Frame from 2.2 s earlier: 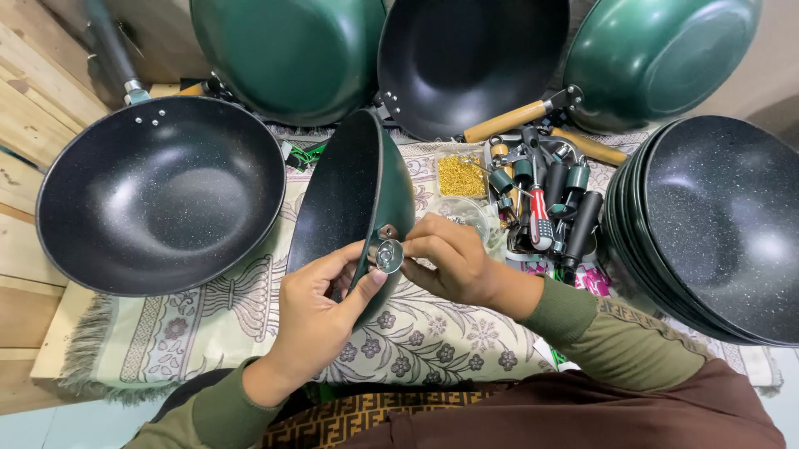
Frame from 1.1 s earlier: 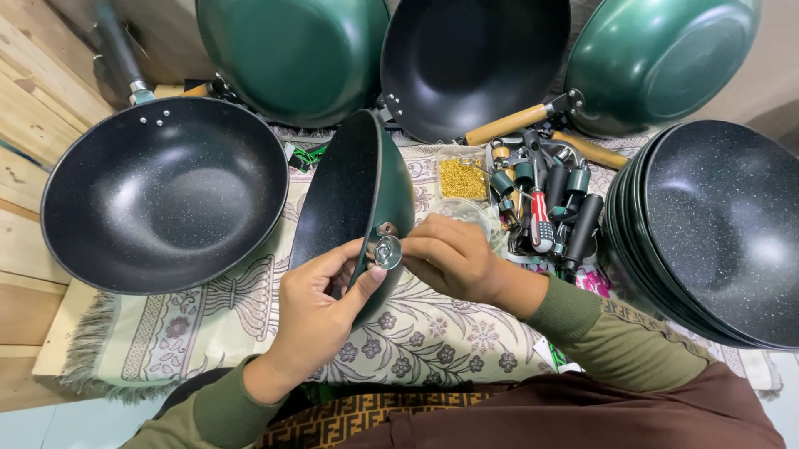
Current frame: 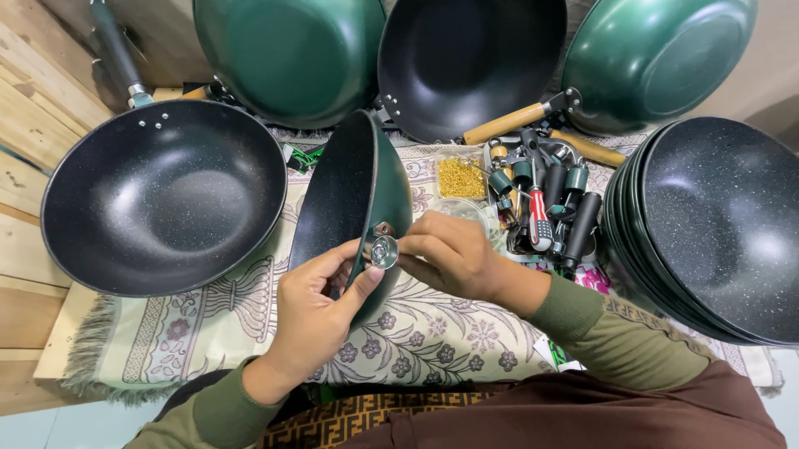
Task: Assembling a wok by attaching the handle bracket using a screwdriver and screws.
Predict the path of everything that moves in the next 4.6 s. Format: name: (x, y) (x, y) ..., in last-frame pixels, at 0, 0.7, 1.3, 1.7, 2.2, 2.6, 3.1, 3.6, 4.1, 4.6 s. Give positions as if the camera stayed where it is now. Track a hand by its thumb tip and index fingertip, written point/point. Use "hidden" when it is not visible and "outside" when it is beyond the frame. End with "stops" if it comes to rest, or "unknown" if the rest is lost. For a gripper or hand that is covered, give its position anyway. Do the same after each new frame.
green wok without handle: (350, 201) (350, 201) (349, 202) (351, 206) (359, 220) (358, 219) (345, 218) stops
left hand: (380, 276)/(377, 243) (380, 276)/(379, 245) (380, 278)/(378, 245) (380, 281)/(381, 250) (377, 270)/(381, 256) (367, 265)/(369, 253) (355, 246)/(352, 247) (356, 239)/(348, 257) stops
right hand: (394, 255)/(404, 248) (396, 257)/(404, 251) (399, 231)/(396, 204) (397, 231)/(391, 207) (390, 233)/(391, 212) (383, 227)/(389, 214) (389, 214)/(392, 203) (388, 217)/(389, 206) (385, 227)/(378, 210) (385, 229)/(385, 216)

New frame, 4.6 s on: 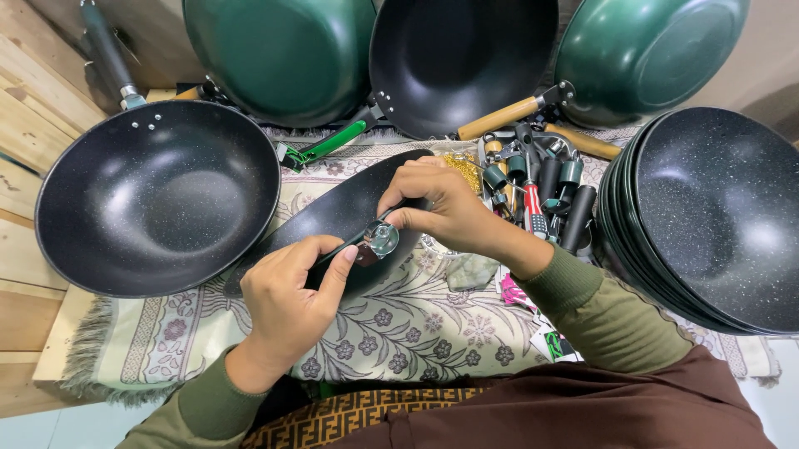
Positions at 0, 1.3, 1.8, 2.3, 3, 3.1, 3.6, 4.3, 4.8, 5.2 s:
green wok without handle: (335, 218) (347, 203) stops
silver handle bracket: (381, 239) (354, 230) (356, 229) (355, 229) (356, 229) (357, 230) (358, 231) (359, 232) stops
right hand: (378, 228)/(377, 215) (367, 246)/(367, 246) (363, 244)/(367, 236) (372, 238)/(365, 238) (363, 244)/(366, 236) (364, 247)/(364, 235) (369, 245)/(373, 242) (367, 247)/(372, 243) (372, 253)/(370, 248) (372, 246)/(377, 249)

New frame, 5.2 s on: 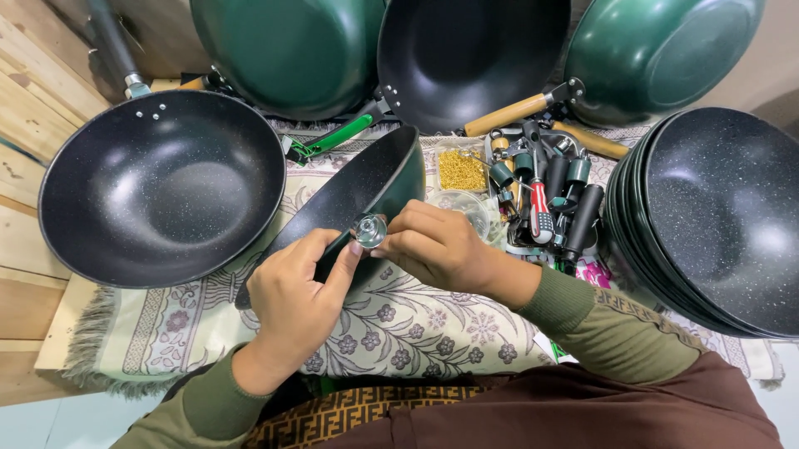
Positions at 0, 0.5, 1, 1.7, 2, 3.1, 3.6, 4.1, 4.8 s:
green wok without handle: (355, 201) (354, 200) (352, 202) (350, 201) (348, 203) (345, 199) stops
silver handle bracket: (371, 231) (370, 228) (370, 230) (367, 229) (368, 230) (361, 224) stops
left hand: (354, 236)/(348, 257) (355, 235)/(351, 254) (353, 238)/(349, 255) (351, 236)/(347, 255) (352, 237)/(348, 255) (344, 234)/(340, 251) stops
right hand: (379, 241)/(383, 244) (377, 239)/(378, 243) (384, 241)/(377, 241) (380, 242)/(372, 244) (379, 243)/(373, 245) (412, 202)/(405, 199) (455, 231)/(457, 226) (455, 233)/(460, 226) (448, 231)/(449, 226)

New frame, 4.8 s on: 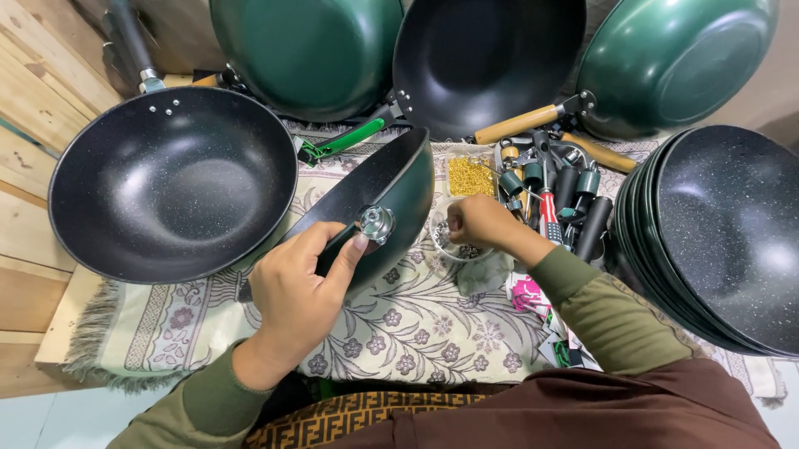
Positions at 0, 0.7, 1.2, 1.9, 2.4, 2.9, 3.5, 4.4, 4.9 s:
green wok without handle: (362, 201) (362, 198) (342, 204) (339, 208) (338, 210) (347, 210) (353, 197) (346, 181) (345, 183)
silver handle bracket: (376, 224) (389, 226) (387, 231) (384, 233) (383, 234) (412, 244) (430, 239) (405, 215) (404, 219)
small silver screw: hidden (459, 166) (427, 187) (380, 218) hidden hidden hidden hidden hidden
left hand: (361, 231)/(356, 248) (371, 237)/(361, 238) (369, 243)/(359, 242) (368, 246)/(356, 244) (367, 246)/(355, 248) (387, 255)/(375, 258) (413, 247)/(405, 253) (392, 223)/(399, 214) (392, 224)/(397, 218)
right hand: (456, 237)/(457, 231) (466, 171)/(461, 163) (397, 201)/(388, 206) (396, 209)/(381, 220) (409, 204)/(388, 213) (417, 227)/(417, 227) (418, 219)/(420, 217) (457, 190)/(453, 187) (458, 237)/(463, 237)

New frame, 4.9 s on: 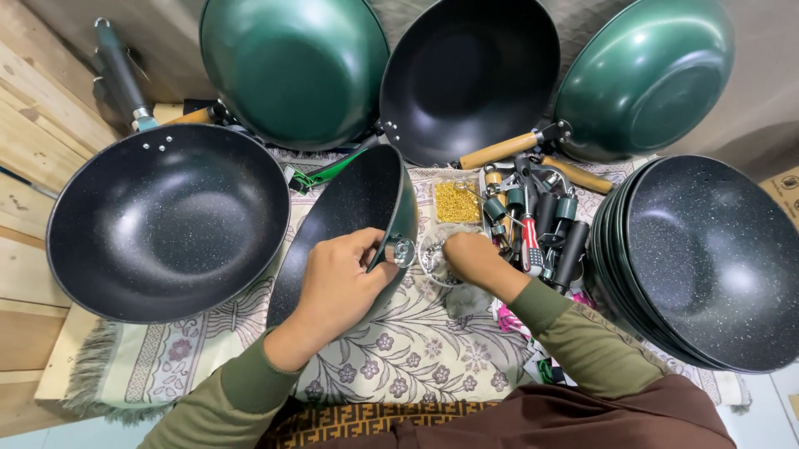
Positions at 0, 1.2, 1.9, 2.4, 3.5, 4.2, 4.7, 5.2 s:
right hand: (453, 258)/(457, 257) (449, 263)/(454, 256) (411, 228)/(409, 223) (406, 238)/(403, 242) (409, 240)/(418, 242) (408, 237)/(407, 232) (408, 234)/(404, 216) (407, 234)/(409, 200)

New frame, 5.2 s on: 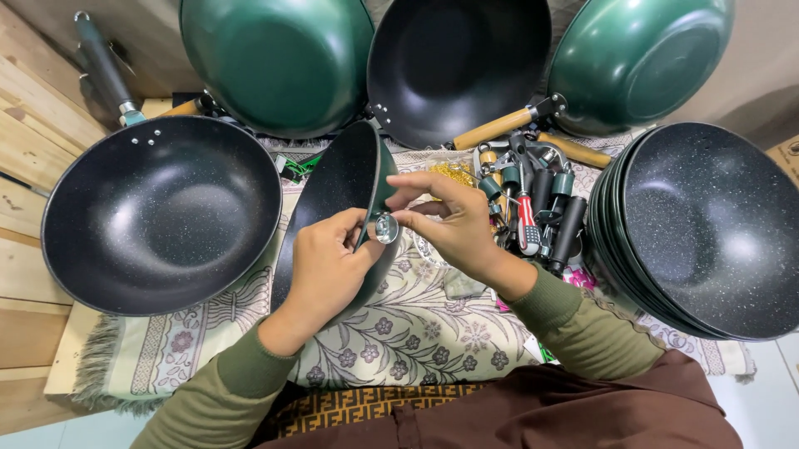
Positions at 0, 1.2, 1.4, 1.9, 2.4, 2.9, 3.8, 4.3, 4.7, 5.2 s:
left hand: (379, 231)/(380, 229) (376, 231)/(378, 228) (377, 231)/(379, 229) (379, 233)/(381, 233) (378, 234)/(382, 233) (380, 237)/(384, 236) (378, 236)/(382, 232) (378, 236)/(383, 230) (378, 236)/(381, 225) (394, 265)/(388, 229)
right hand: (391, 213)/(391, 178) (403, 223)/(397, 218) (409, 213)/(390, 211) (416, 209)/(393, 215) (414, 207)/(394, 220) (393, 213)/(392, 215) (395, 213)/(393, 215) (392, 219)/(392, 214) (389, 218)/(387, 212) (393, 223)/(394, 215)

